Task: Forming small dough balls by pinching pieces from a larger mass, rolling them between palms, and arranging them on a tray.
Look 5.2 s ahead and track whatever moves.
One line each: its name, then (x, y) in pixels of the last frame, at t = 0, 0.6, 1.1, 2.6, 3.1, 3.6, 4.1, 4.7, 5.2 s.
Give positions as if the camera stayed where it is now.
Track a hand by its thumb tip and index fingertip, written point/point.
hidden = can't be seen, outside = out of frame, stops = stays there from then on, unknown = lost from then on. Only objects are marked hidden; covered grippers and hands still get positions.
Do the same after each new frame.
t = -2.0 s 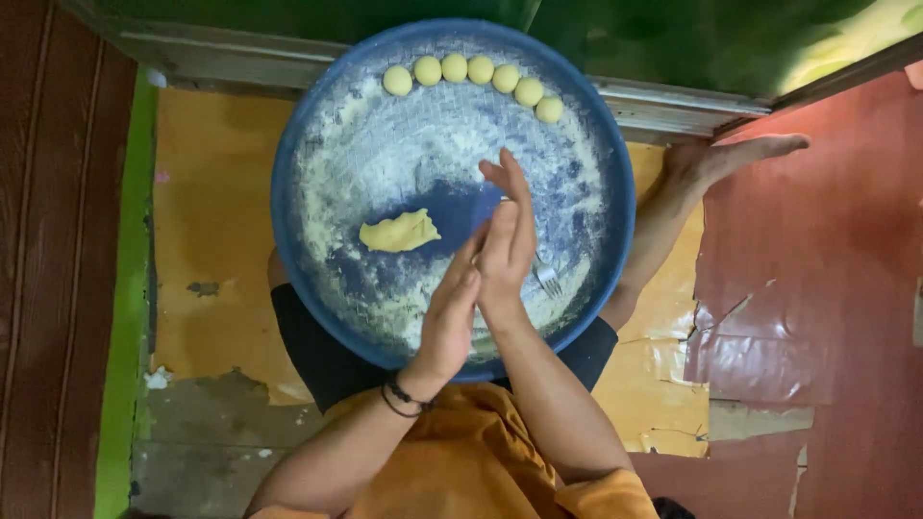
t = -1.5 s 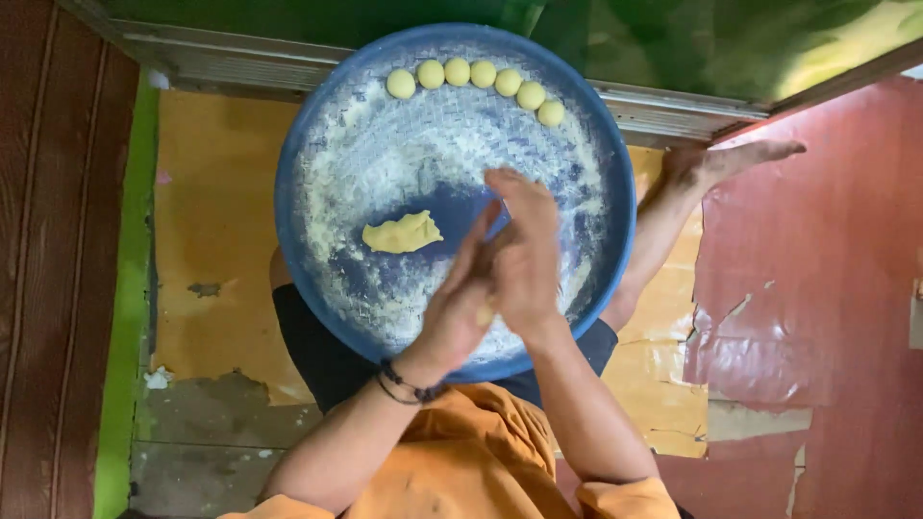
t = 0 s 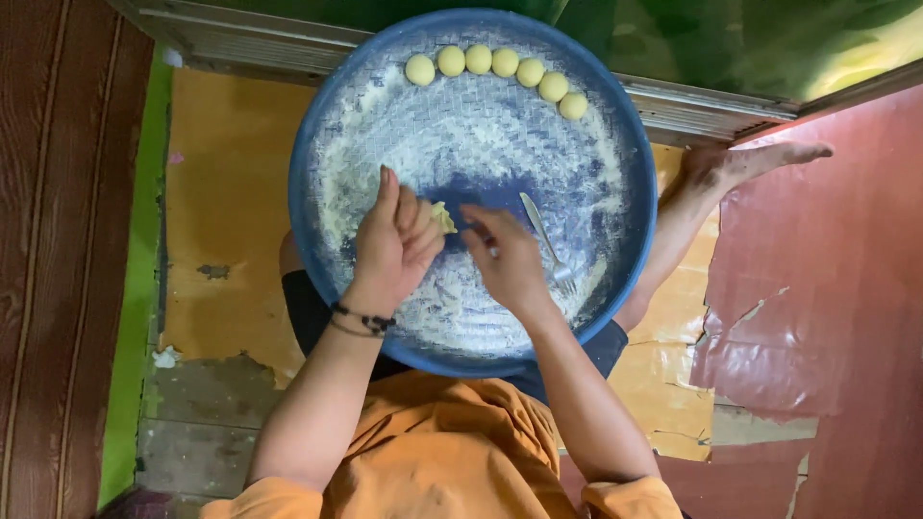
ball-sized piece of yellow dough: hidden (426, 209) (439, 228) (489, 245) (493, 251) (492, 258) (490, 263) (492, 238) (507, 235)
tiny scrap of yellow dough: hidden (462, 215) (481, 228) (491, 174) stops
left hand: (381, 165)/(402, 226) (411, 167)/(459, 156) (452, 190)/(467, 186) (488, 246)/(490, 232) (479, 253)/(483, 239) (491, 265)/(492, 245) (466, 267)/(475, 250) (444, 243)/(448, 222) (485, 280)/(490, 234)
right hand: (469, 228)/(468, 203) (467, 220)/(469, 208) (491, 236)/(494, 227) (496, 251)/(501, 232) (516, 253)/(514, 241) (500, 271)/(504, 255) (522, 270)/(518, 252) (545, 253)/(555, 238) (506, 257)/(525, 239)

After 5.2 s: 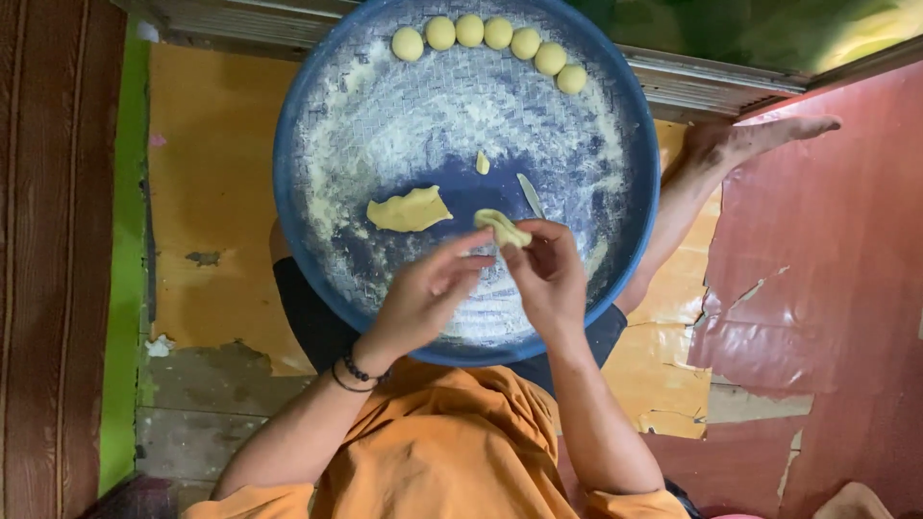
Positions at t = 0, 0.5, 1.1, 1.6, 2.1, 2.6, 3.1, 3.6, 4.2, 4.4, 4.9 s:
ball-sized piece of yellow dough: (502, 228) (478, 263) (488, 260) (496, 229) (490, 250) (486, 261) (496, 263) (503, 254) (539, 247) (509, 264) (508, 265)
left hand: (479, 277)/(484, 228) (487, 265)/(487, 246) (460, 268)/(475, 247) (479, 248)/(479, 224) (487, 260)/(473, 212) (503, 279)/(493, 246) (490, 274)/(494, 253) (471, 263)/(480, 241) (512, 291)/(509, 227) (511, 280)/(504, 226) (507, 281)/(509, 248)
right hand: (501, 251)/(521, 232) (492, 278)/(494, 250) (520, 270)/(523, 253) (517, 250)/(536, 241) (506, 266)/(512, 238) (493, 276)/(504, 255) (517, 271)/(513, 255) (543, 258)/(547, 243) (532, 270)/(550, 241) (525, 282)/(530, 252) (529, 273)/(527, 251)

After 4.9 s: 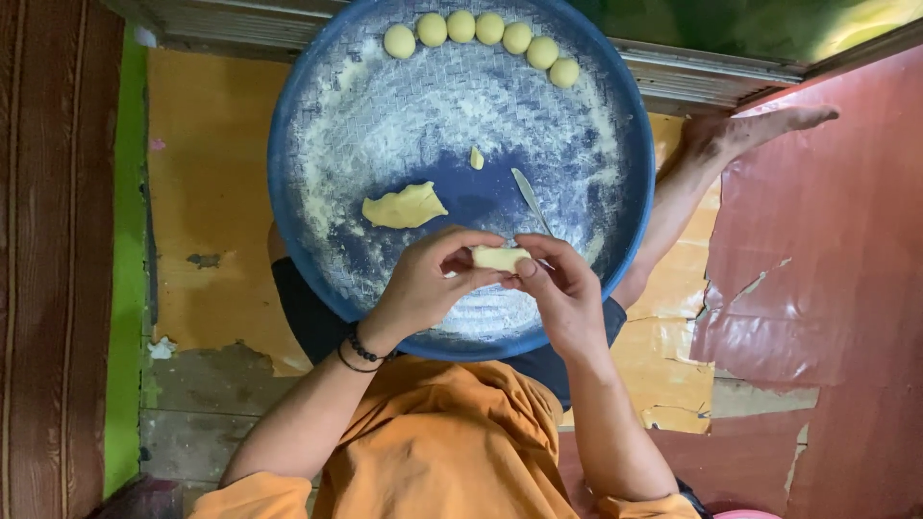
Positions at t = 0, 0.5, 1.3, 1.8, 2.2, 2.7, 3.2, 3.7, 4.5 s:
ball-sized piece of yellow dough: (499, 259) (485, 246) (472, 226) (509, 225) (492, 249) (495, 257) (447, 230) (438, 257) (426, 293)
left hand: (497, 275)/(499, 242) (482, 255)/(482, 230) (440, 231)/(445, 209) (472, 262)/(480, 213) (499, 251)/(500, 233) (470, 258)/(481, 234) (433, 193)/(455, 192) (446, 192)/(506, 168) (431, 247)/(453, 253)
right hand: (520, 268)/(519, 245) (501, 256)/(500, 242) (518, 233)/(523, 219) (501, 238)/(518, 211) (506, 260)/(508, 240) (527, 258)/(525, 242) (452, 290)/(442, 256) (412, 323)/(416, 210) (370, 126)/(378, 96)

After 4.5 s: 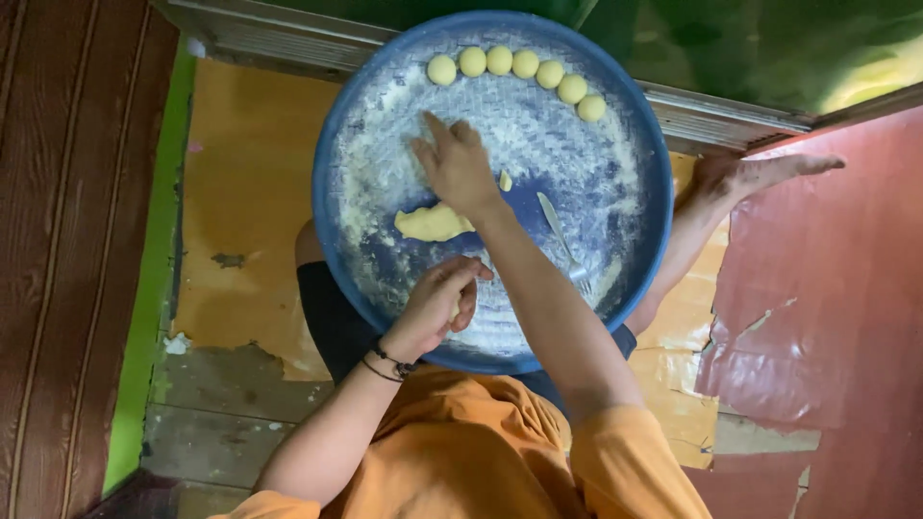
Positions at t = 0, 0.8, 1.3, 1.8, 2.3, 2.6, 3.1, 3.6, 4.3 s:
ball-sized piece of yellow dough: (456, 307) hidden hidden hidden hidden hidden hidden (551, 303) hidden
left hand: (464, 263)/(486, 270) (453, 265)/(459, 260) (489, 194)/(546, 176) (575, 271)/(591, 235) (485, 233)/(513, 248) (451, 201)/(504, 178) (525, 262)/(559, 205) (545, 272)/(557, 262) (451, 214)/(478, 228)
right hand: (415, 143)/(424, 116) (420, 115)/(435, 78) (461, 337)/(472, 245) (644, 242)/(644, 194) (576, 223)/(552, 158) (475, 332)/(472, 213) (619, 286)/(619, 195) (665, 265)/(668, 207) (546, 201)/(549, 173)

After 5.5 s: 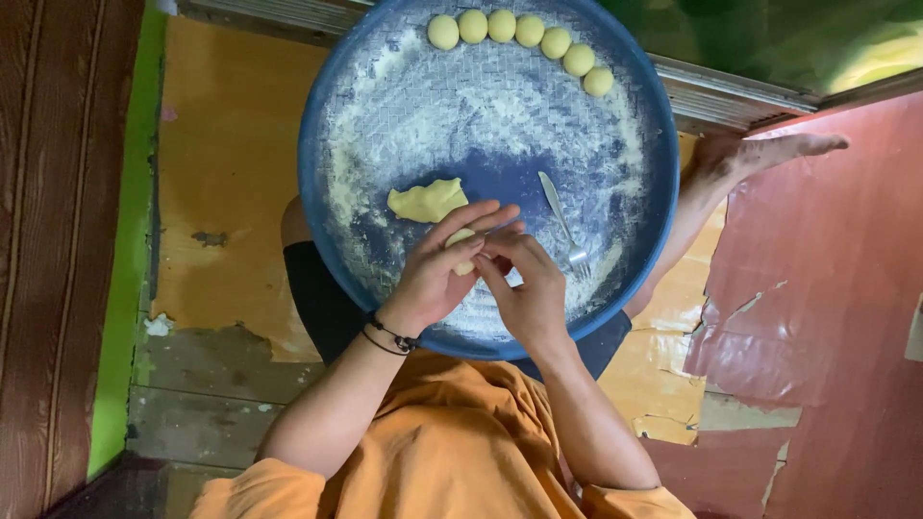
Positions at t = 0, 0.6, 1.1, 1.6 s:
ball-sized piece of yellow dough: (461, 252) (471, 257) (487, 270) (493, 267)
left hand: (477, 236)/(493, 200) (464, 217)/(508, 212) (483, 231)/(524, 233) (483, 221)/(529, 236)
right hand: (478, 254)/(479, 242) (483, 264)/(530, 217) (477, 265)/(484, 267) (497, 269)/(485, 260)

